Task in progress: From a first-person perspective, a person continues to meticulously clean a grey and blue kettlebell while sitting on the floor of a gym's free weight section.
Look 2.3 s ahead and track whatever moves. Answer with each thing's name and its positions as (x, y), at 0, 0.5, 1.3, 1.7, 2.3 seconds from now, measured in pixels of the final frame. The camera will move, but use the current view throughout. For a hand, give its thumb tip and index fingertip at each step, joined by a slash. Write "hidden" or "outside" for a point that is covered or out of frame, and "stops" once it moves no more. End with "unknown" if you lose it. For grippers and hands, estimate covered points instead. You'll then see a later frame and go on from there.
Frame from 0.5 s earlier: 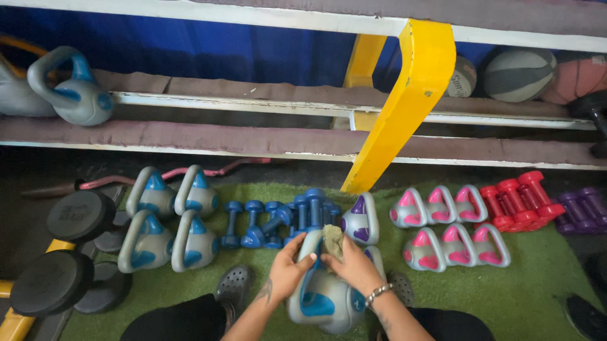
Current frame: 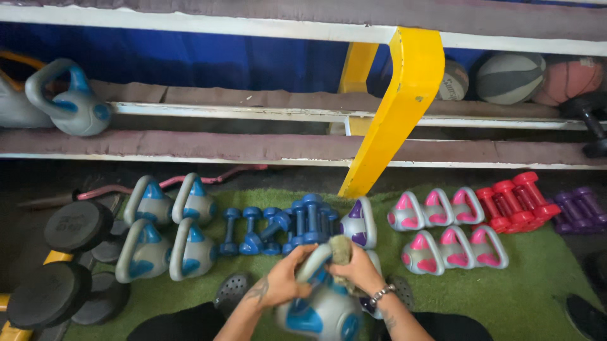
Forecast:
grey and blue kettlebell: (321, 301) (319, 310) (310, 279) (307, 282) (301, 278)
olive cleaning rag: (340, 251) (340, 269) (330, 282) (323, 279) (323, 284)
left hand: (309, 291)/(318, 248) (315, 295)/(307, 284) (302, 274)/(307, 258) (293, 275)/(306, 254) (279, 246)/(280, 237)
right hand: (325, 268)/(332, 246) (326, 287)/(330, 260) (318, 294)/(322, 260) (310, 301)/(312, 247) (309, 293)/(311, 259)

